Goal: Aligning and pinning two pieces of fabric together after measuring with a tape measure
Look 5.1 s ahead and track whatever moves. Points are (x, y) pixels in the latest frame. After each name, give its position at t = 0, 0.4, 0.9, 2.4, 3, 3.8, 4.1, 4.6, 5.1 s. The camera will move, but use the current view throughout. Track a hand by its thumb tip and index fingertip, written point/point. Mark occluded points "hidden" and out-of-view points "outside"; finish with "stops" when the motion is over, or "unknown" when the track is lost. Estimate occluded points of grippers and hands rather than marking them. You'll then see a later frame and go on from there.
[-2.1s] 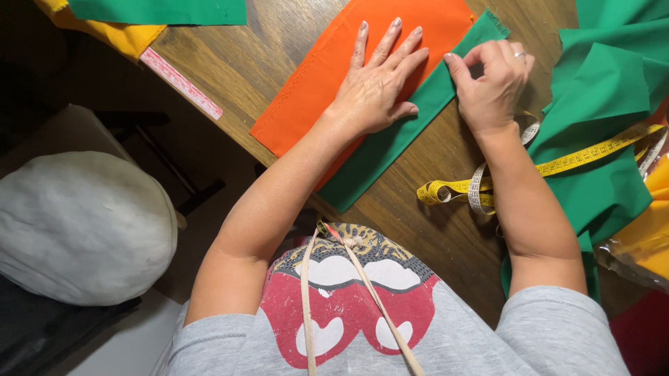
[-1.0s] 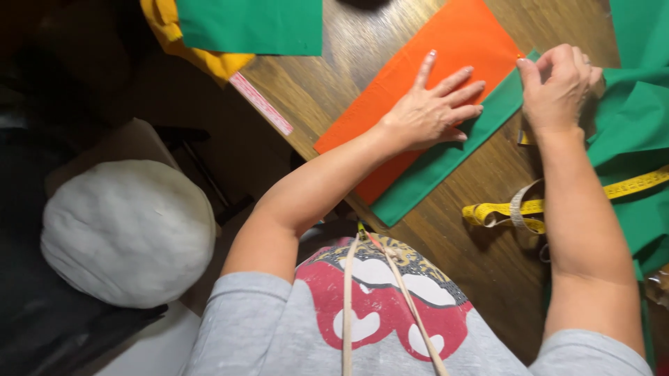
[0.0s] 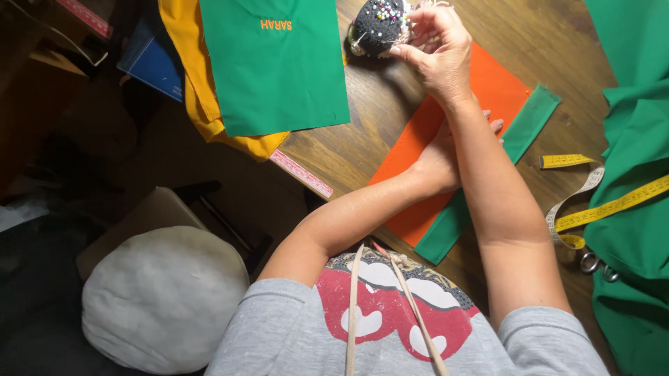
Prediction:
folded green fabric strip: (489, 175) (489, 175) (489, 175) (489, 175) (500, 173) (497, 168) (498, 168) (493, 162) (495, 161)
white-headed sewing pin: (391, 43) (379, 46) (509, 78) (510, 127) (512, 126) (505, 133) (508, 133) (500, 130) (512, 131)
left hand: (477, 145)/(492, 117) (472, 141)/(488, 112) (482, 170)/(494, 137) (497, 180)/(499, 138) (519, 194)/(501, 130) (514, 189)/(503, 129) (515, 189)/(503, 132) (515, 190)/(504, 137) (517, 188)/(501, 136)
right hand: (386, 48)/(409, 18) (386, 44)/(405, 35) (504, 64)/(510, 68) (492, 114)/(507, 110) (489, 114)/(499, 106) (481, 119)/(483, 117) (480, 121)/(481, 118) (471, 121)/(474, 115) (479, 122)/(476, 116)

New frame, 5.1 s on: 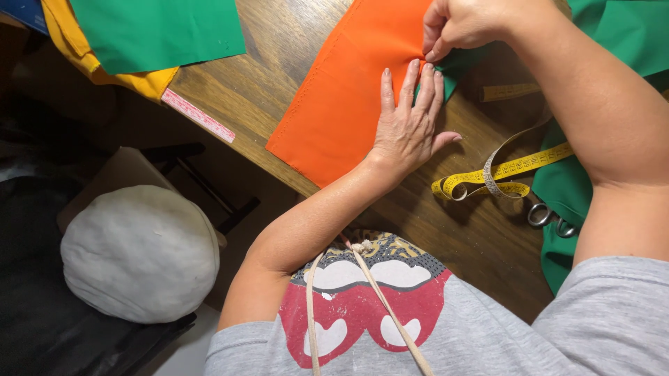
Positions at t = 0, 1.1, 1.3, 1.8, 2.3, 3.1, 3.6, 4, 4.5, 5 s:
orange fabric panel: (364, 81) (361, 88) (359, 91) (358, 94) (354, 96) (353, 96) (375, 108) (382, 89) (355, 188) (341, 173)
folded green fabric strip: (431, 104) (425, 110) (423, 111) (420, 116) (413, 125) (412, 120) (440, 114) (445, 105) (403, 147) (376, 118)
white-headed sewing pin: (425, 60) (424, 76) (424, 76) (424, 76) (424, 76) (424, 76) (424, 76) (424, 76) hidden hidden
left hand: (462, 137)/(439, 73) (458, 152)/(432, 77) (463, 148)/(429, 69) (436, 178)/(413, 102) (374, 199)/(340, 193) (377, 180)/(349, 174) (411, 239)/(417, 214) (369, 91)/(384, 40) (325, 151)/(345, 81) (343, 125)/(355, 98)
right hand: (430, 60)/(428, 54) (469, 13)/(492, 20) (461, 15)/(477, 19) (463, 11)/(486, 16) (424, 96)/(418, 83) (445, 58)/(434, 36) (467, 29)/(476, 38) (382, 187)/(423, 158) (463, 204)/(462, 185) (398, 153)/(410, 142)

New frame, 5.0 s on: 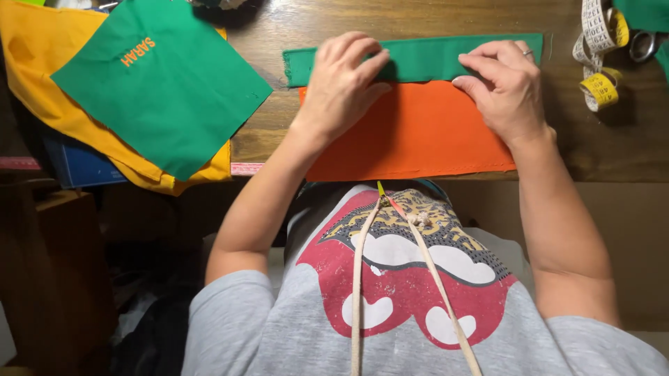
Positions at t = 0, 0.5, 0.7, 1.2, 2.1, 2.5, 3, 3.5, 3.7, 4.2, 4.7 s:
left hand: (387, 88)/(387, 54) (397, 71)/(393, 64) (396, 71)/(392, 65) (394, 67)/(389, 66) (435, 135)/(428, 60) (434, 144)/(429, 61) (437, 141)/(434, 61) (436, 139)/(437, 67) (442, 143)/(443, 68) (458, 145)/(460, 67) (462, 144)/(462, 66)
right hand: (453, 77)/(462, 58) (455, 73)/(462, 69) (425, 84)/(437, 64) (422, 67)/(431, 69) (441, 73)/(432, 77) (455, 77)/(460, 61) (457, 67)/(466, 69) (475, 61)/(471, 78) (470, 68)/(463, 75) (481, 69)/(486, 61) (486, 62)/(490, 66)

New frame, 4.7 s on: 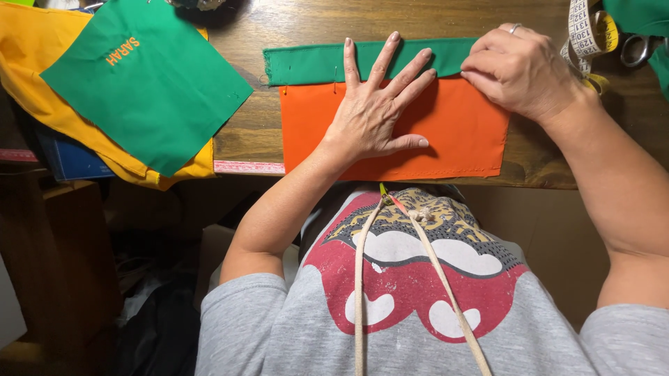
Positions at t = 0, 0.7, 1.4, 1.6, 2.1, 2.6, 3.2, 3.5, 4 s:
yellow and white tape measure: (585, 44) (585, 44) (585, 44) (585, 44) outside (560, 32) (533, 43) stops
left hand: (435, 148)/(437, 69) (434, 150)/(440, 71) (416, 150)/(406, 72) (418, 145)/(405, 70) (440, 146)/(407, 74) (439, 142)/(405, 73) (437, 140)/(403, 73) stops
right hand: (465, 64)/(469, 68) (457, 92)/(443, 72) (458, 93)/(456, 77) (459, 96)/(457, 78) outside (412, 20)/(419, 5) (378, 61)/(377, 33) (375, 67)/(375, 37) (377, 66)/(376, 40)

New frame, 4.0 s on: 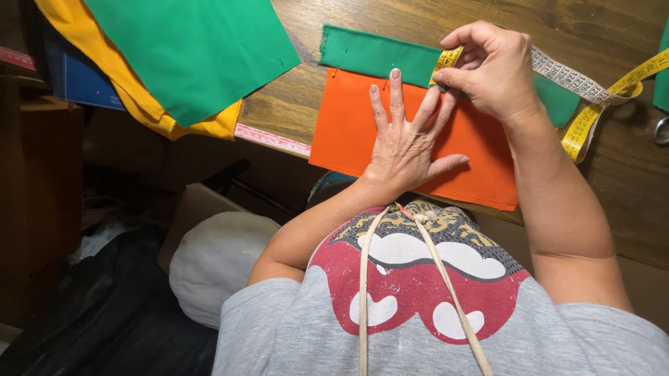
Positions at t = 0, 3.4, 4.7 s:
left hand: (469, 163)/(455, 91) (472, 161)/(461, 87) (438, 145)/(434, 90)

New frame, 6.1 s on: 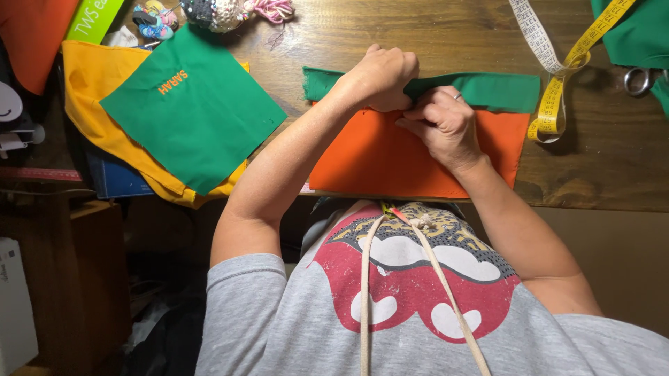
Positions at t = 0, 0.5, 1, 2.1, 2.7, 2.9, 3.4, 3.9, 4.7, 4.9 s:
left hand: (400, 101)/(397, 91) (406, 105)/(398, 84) (407, 105)/(393, 86) (408, 85)/(420, 70) (406, 89)/(420, 71) (405, 93)/(419, 75) (404, 99)/(411, 74) (395, 95)/(404, 65) (410, 146)/(408, 76) (410, 150)/(416, 90)
right hand: (397, 119)/(406, 119) (398, 115)/(411, 122) (405, 112)/(418, 129) (415, 119)/(422, 129) (408, 115)/(416, 121) (411, 116)/(419, 121) (412, 113)/(421, 119) (405, 116)/(420, 110) (408, 111)/(412, 104) (445, 119)/(449, 105)

